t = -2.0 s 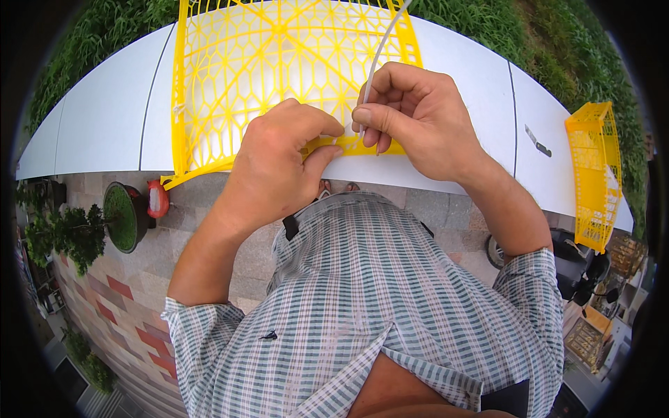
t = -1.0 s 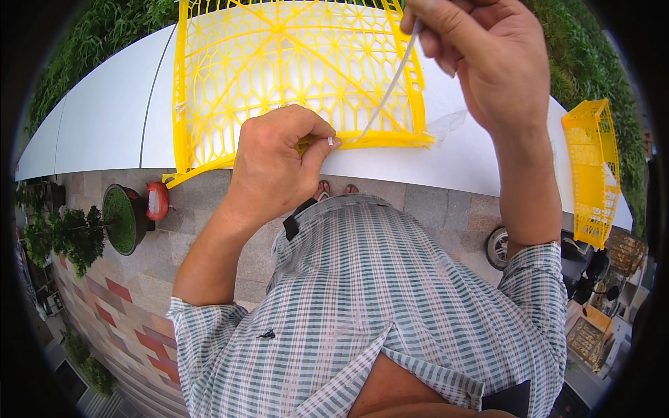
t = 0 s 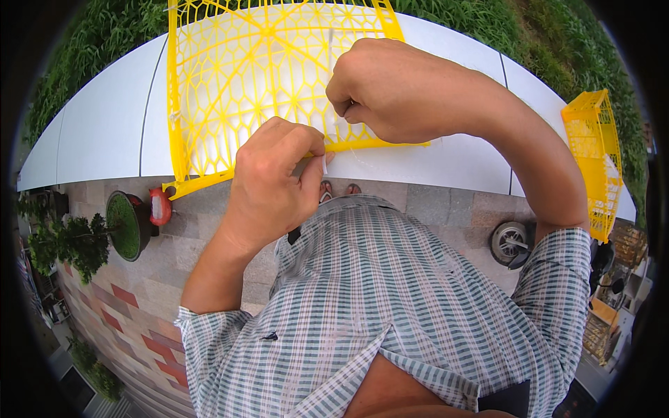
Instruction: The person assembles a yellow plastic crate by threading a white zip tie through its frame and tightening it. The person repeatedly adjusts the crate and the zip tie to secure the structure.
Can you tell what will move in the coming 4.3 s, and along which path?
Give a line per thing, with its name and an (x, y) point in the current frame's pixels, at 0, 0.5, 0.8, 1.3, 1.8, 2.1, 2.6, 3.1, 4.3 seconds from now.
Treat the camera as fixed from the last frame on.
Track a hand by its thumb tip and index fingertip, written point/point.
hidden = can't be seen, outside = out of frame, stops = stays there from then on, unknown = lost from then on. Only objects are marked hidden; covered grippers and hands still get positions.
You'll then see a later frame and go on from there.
large yellow lattice crate panel: (284, 67) (284, 68) (286, 76) (290, 70) (290, 67) (290, 73) (305, 62) (297, 43) (284, 48)
white plastic tie strip: (330, 47) (342, 47) (318, 61) (392, 148) (394, 149) (397, 80) (405, 44) (375, 68) (371, 35)
left hand: (316, 155)/(315, 151) (320, 160)/(320, 149) (325, 168)/(320, 156) (319, 153)/(307, 147) (319, 150)/(304, 146) (322, 147)/(306, 144) (332, 123)/(318, 120) (336, 105)/(317, 104) (331, 98)/(319, 94)
right hand: (363, 108)/(365, 110) (376, 109)/(364, 112) (376, 117)/(356, 121) (337, 129)/(332, 123) (334, 131)/(337, 122) (432, 71)/(433, 53) (343, 137)/(328, 122) (376, 166)/(363, 143) (384, 136)/(367, 127)

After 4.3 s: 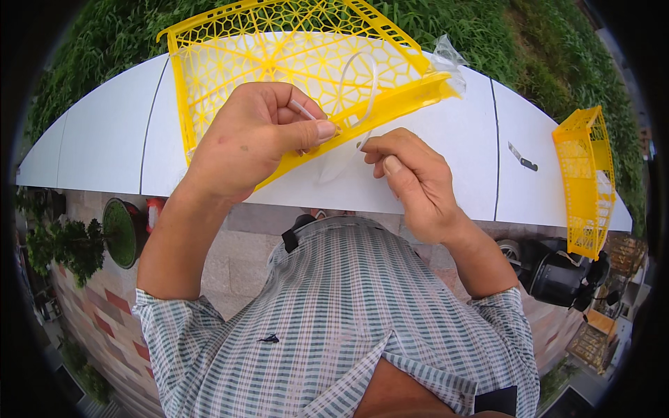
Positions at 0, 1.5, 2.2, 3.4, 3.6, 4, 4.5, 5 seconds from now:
large yellow lattice crate panel: (286, 75) (294, 80) (298, 82) (303, 86) (300, 87) (307, 88) (311, 90) (307, 93)
white plastic tie strip: (372, 65) (395, 59) (415, 72) (419, 75) (422, 81) (433, 92) stops
left hand: (331, 129)/(320, 122) (337, 144)/(328, 134) (348, 142)/(360, 127) (357, 146)/(370, 133) (359, 147)/(371, 133) (363, 152)/(366, 142) (367, 152)/(372, 144) (368, 155)/(370, 145)
right hand: (381, 165)/(365, 156) (357, 146)/(348, 139) (366, 140)/(355, 131) (380, 142)/(382, 125) (382, 156)/(388, 128) (385, 171)/(419, 137) (404, 179)/(470, 143) (392, 158)/(402, 126)

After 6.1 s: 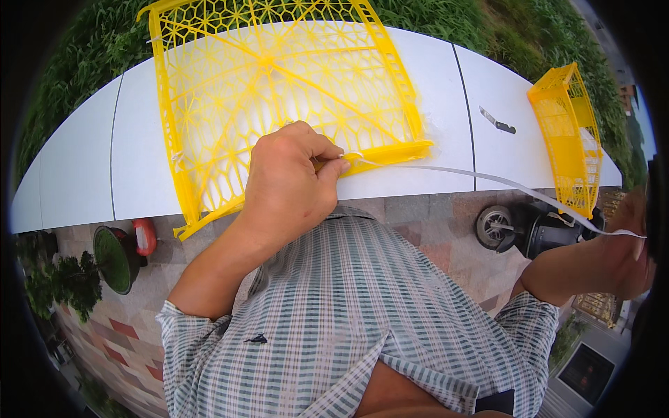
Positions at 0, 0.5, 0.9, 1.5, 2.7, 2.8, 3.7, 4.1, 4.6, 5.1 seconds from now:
white plastic tie strip: (502, 181) (324, 285) (201, 109) (326, 75) (295, 84) (287, 73) (279, 92) (256, 119) (227, 69) (341, 140)
left hand: (338, 164)/(335, 158) (335, 162)/(331, 160) (333, 160)/(335, 156) (328, 159)/(325, 165) (329, 154)/(324, 153) (332, 154)/(327, 154) (334, 150)/(335, 147) (336, 147)/(342, 138) (333, 148)/(337, 138) (339, 147)/(340, 137)

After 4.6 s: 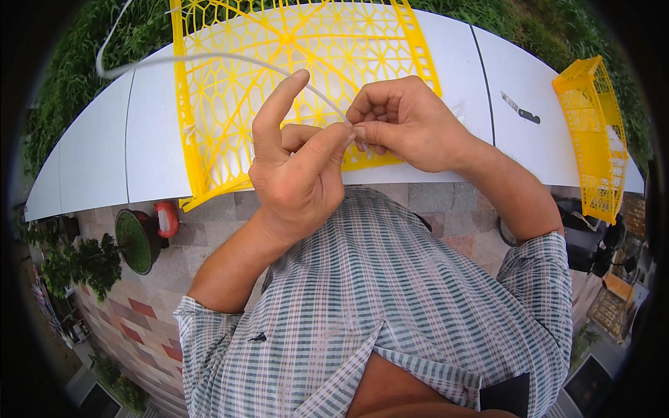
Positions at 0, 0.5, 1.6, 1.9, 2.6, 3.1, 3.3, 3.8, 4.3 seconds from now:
large yellow lattice crate panel: (297, 65) (298, 69) (297, 72) (296, 74) (290, 73) (288, 73) (279, 72) (246, 69) (241, 72)
white plastic tie strip: (230, 56) (350, 125) (259, 74) (261, 73) (286, 74) (286, 73) (275, 55) (240, 54) (245, 60)
left hand: (341, 133)/(343, 122) (347, 131)/(348, 122) (348, 153)/(350, 139) (344, 152)/(343, 146) (347, 140)/(342, 145) (344, 143)/(340, 144) (318, 114)/(309, 116) (291, 107)/(282, 109) (299, 114)/(282, 118)
right hand: (354, 136)/(350, 131) (357, 148)/(347, 140) (358, 140)/(354, 127) (365, 146)/(360, 134) (371, 168)/(371, 146) (379, 168)/(377, 151) (400, 166)/(399, 153) (339, 139)/(349, 127) (360, 136)/(365, 127)

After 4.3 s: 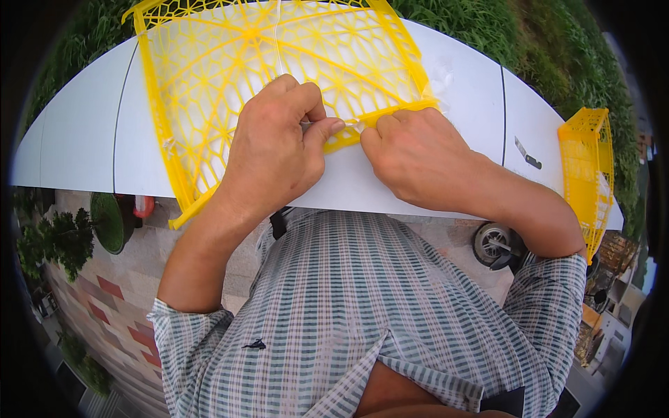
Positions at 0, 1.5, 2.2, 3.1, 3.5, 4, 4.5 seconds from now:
large yellow lattice crate panel: (272, 63) (286, 56) (281, 47) (279, 49) (280, 48) (286, 57) (288, 50)
white plastic tie strip: (279, 50) (294, 37) (287, 25) (388, 98) (331, 48) (322, 60) (326, 65)
left hand: (328, 124)/(312, 125) (346, 115)/(328, 116) (348, 117)/(364, 114) (354, 124)/(355, 103) (346, 121)/(348, 101) (344, 119)/(354, 102) (354, 119)/(345, 119)
right hand: (383, 156)/(389, 148) (383, 141)/(370, 134) (362, 108)/(366, 103) (372, 133)/(365, 132) (367, 134)/(372, 137) (367, 125)/(370, 123) (382, 136)/(374, 128)

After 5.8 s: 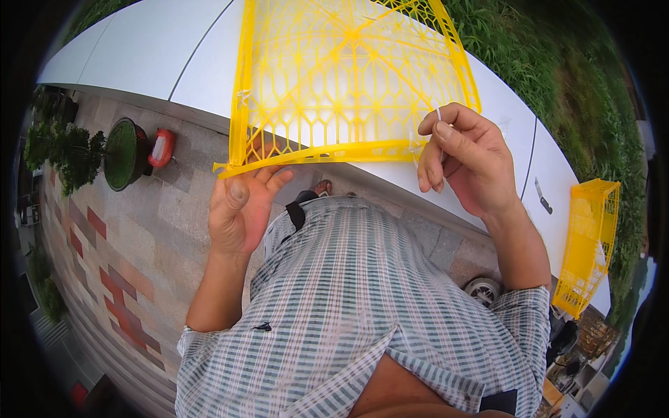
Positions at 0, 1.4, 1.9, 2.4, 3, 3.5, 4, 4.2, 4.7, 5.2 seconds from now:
white plastic tie strip: (402, 75) (365, 45) (362, 44) (356, 47) (331, 47) (334, 49) (333, 50) (333, 51) (331, 53) (336, 44)
small yellow plastic fragment: hidden hidden hidden hidden hidden hidden hidden hidden (266, 177) (179, 177)
left hand: (235, 170)/(251, 136) (280, 123)/(294, 127) (263, 156)/(255, 140) (273, 150)/(265, 150) (272, 158)/(274, 145) (273, 160)/(275, 146) (267, 138)/(288, 175) (278, 144)/(292, 166) (293, 177)/(292, 189) (170, 197)/(166, 197)
right hand: (437, 124)/(419, 129) (326, 151)/(310, 133) (338, 154)/(307, 136) (334, 164)/(306, 135) (305, 151)/(313, 145) (303, 153)/(311, 146) (319, 159)/(316, 151) (322, 160)/(315, 152) (319, 158)/(322, 150) (320, 148)/(322, 139)

